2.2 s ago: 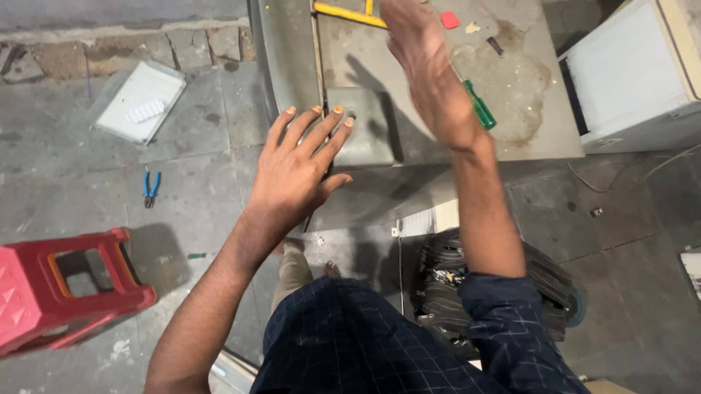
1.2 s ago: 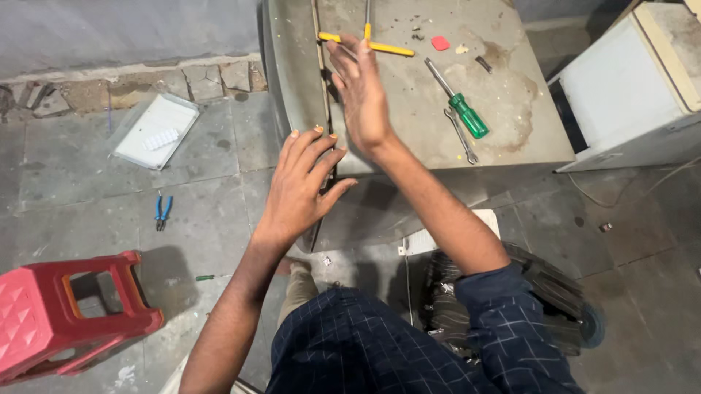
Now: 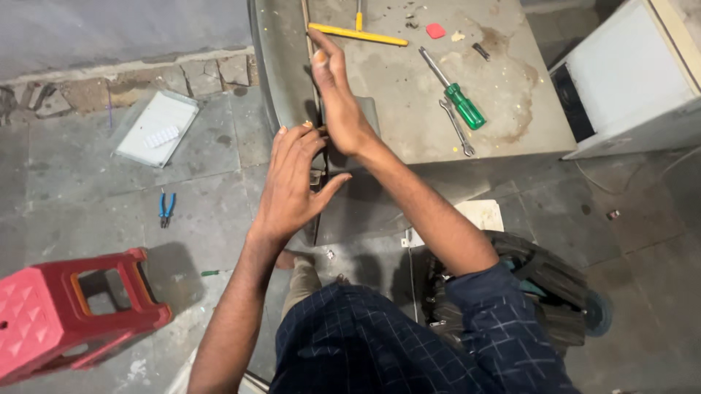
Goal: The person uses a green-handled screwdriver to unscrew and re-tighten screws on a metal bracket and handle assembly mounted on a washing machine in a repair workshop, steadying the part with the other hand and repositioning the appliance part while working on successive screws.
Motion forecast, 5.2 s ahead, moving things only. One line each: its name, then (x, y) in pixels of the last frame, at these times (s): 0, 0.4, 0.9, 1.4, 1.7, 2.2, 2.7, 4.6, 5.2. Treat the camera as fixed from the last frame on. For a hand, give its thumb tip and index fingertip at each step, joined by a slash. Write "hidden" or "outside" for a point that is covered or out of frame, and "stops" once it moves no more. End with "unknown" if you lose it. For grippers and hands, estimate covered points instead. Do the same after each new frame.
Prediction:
grey refrigerator door: (283, 77) (283, 77) (283, 77) (287, 104) (287, 106) (284, 111) (279, 50) (178, 221) (147, 213)
left hand: (344, 177)/(324, 138) (342, 178)/(330, 145) (333, 148)/(321, 114) (328, 74)/(321, 52) (325, 77)/(313, 48) (325, 73)/(310, 49) outside (43, 192)/(15, 182) (339, 182)/(319, 96)
right hand: (320, 57)/(311, 26) (331, 10)/outside (355, 41)/(334, 26) (350, 98)/(346, 87) (350, 104)/(340, 96) (359, 109)/(350, 99) (359, 111)/(353, 102) (360, 113)/(352, 101) (364, 107)/(355, 85)

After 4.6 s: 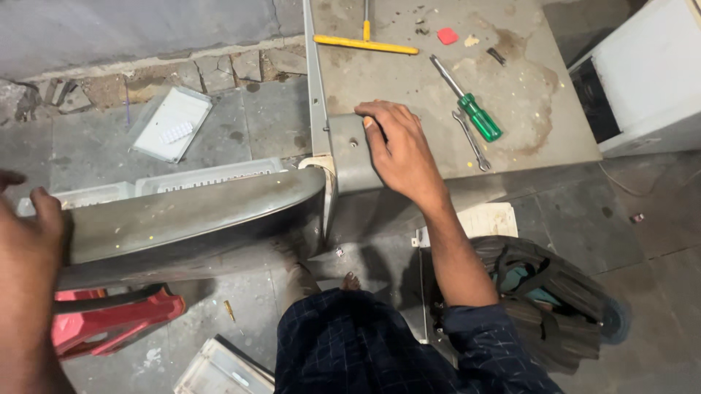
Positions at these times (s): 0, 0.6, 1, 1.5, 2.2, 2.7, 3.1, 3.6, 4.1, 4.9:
green-handled screwdriver: (468, 103) (468, 103) (468, 103) (468, 103) (468, 103) (468, 103) (468, 103) (468, 103) (469, 98) (209, 287)
grey refrigerator door: (186, 228) (152, 230) stops
left hand: (58, 198)/(31, 188) (346, 193)/(328, 104) (342, 190)/(326, 102) (341, 190)/(324, 117) (342, 194)/(319, 141) (341, 192)/(324, 112) (342, 190)/(327, 141) (345, 213)/(338, 168) (306, 243)/(290, 227) (148, 298)/(169, 277)
right hand: (370, 122)/(362, 109) (374, 115)/(365, 92) (372, 112)/(366, 91) (299, 38)/outside (274, 57)/outside (336, 75)/(346, 25) (276, 40)/outside (357, 105)/(365, 66) (474, 112)/(490, 103) (222, 286)/(219, 274)

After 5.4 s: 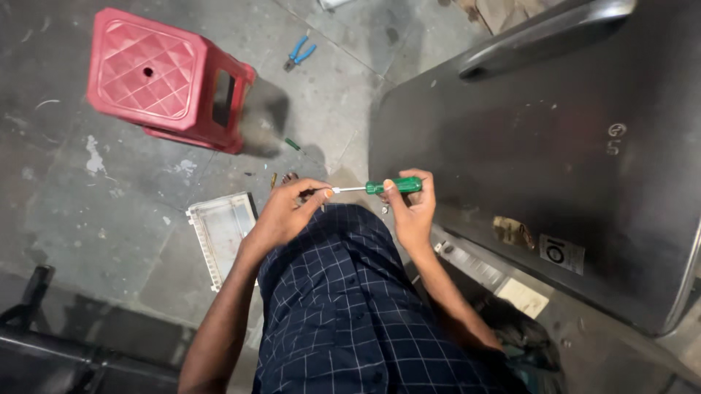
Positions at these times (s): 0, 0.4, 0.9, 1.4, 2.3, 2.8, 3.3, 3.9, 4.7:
green-handled screwdriver: (373, 188) (365, 103) outside outside outside outside outside outside outside
left hand: (327, 193)/(329, 188) (329, 107)/(327, 107) outside outside unknown
right hand: (389, 184)/(403, 174) (377, 103)/(391, 97) outside outside outside outside outside outside outside

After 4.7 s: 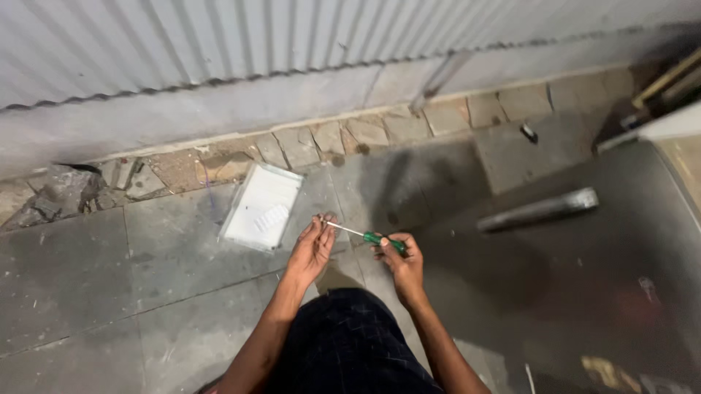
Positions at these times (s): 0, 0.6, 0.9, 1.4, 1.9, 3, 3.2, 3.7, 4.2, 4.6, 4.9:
green-handled screwdriver: (370, 236) (492, 346) outside outside outside outside outside outside outside outside outside
small metal screw: (324, 221) (456, 312) (547, 381) outside outside outside outside outside outside outside outside
left hand: (318, 205)/(329, 202) (449, 303)/(454, 300) (532, 369)/(537, 367) outside outside outside outside outside outside outside outside
right hand: (383, 238)/(385, 235) (509, 359)/(510, 355) outside outside outside outside outside outside outside outside outside

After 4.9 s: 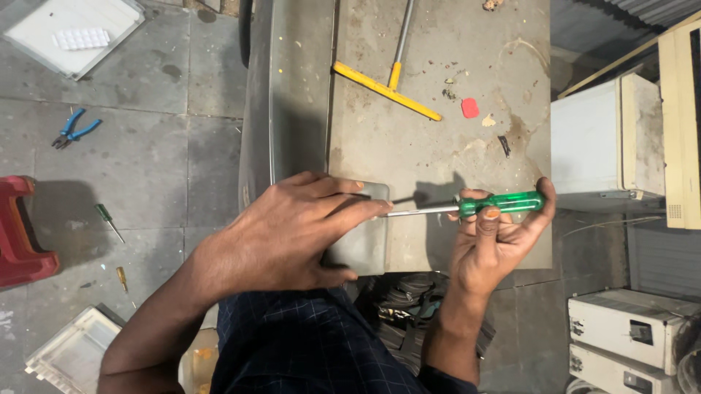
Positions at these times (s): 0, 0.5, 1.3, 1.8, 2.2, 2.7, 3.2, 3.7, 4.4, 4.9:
green-handled screwdriver: (466, 207) (471, 203) (495, 233) (507, 272) (526, 255) (512, 245) (441, 273) (375, 319) (374, 280) (420, 284)
small metal screw: (383, 219) (420, 217) stops
left hand: (347, 280)/(380, 205) (329, 286)/(351, 193) (329, 291)/(362, 192) (330, 284)/(357, 190) (333, 286)/(357, 185) (331, 288)/(356, 183) (343, 262)/(360, 184) (359, 210)/(364, 183) (366, 201)/(365, 190) (327, 258)/(376, 196)
right hand: (493, 208)/(545, 186) (498, 205)/(533, 186) (585, 262)/(554, 242) (567, 284)/(502, 291) (689, 295)/(575, 285) (628, 289)/(516, 279) (525, 308)/(461, 283) (406, 333)/(396, 292) (403, 315)/(393, 281) (475, 303)/(448, 274)

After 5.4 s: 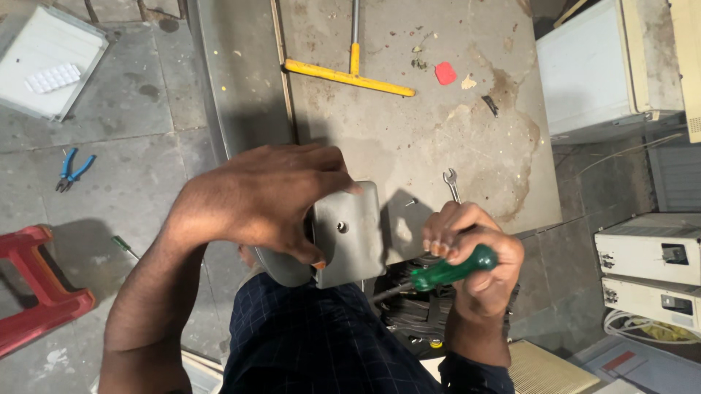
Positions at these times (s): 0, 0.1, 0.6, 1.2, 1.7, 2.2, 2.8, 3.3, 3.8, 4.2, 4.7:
green-handled screwdriver: (424, 280) (454, 269) (397, 255) (397, 252) (487, 275) (434, 294) (415, 194) (446, 222) (431, 269) (476, 208) (430, 198)
left hand: (318, 266)/(357, 180) (318, 266)/(359, 180) (317, 257)/(361, 176) (322, 255)/(351, 188) (315, 230)/(347, 189) (316, 239)/(362, 187) (314, 233)/(353, 99) (316, 239)/(358, 139) (321, 244)/(353, 180) (319, 242)/(340, 184) (317, 239)/(342, 185)
right hand: (497, 276)/(459, 256) (504, 247)/(469, 240) (359, 280)/(396, 249) (365, 280)/(401, 248) (614, 262)/(513, 296) (551, 294)/(468, 314) (554, 191)/(454, 233) (527, 194)/(441, 244) (528, 276)/(464, 294) (571, 163)/(481, 226) (525, 146)/(458, 212)

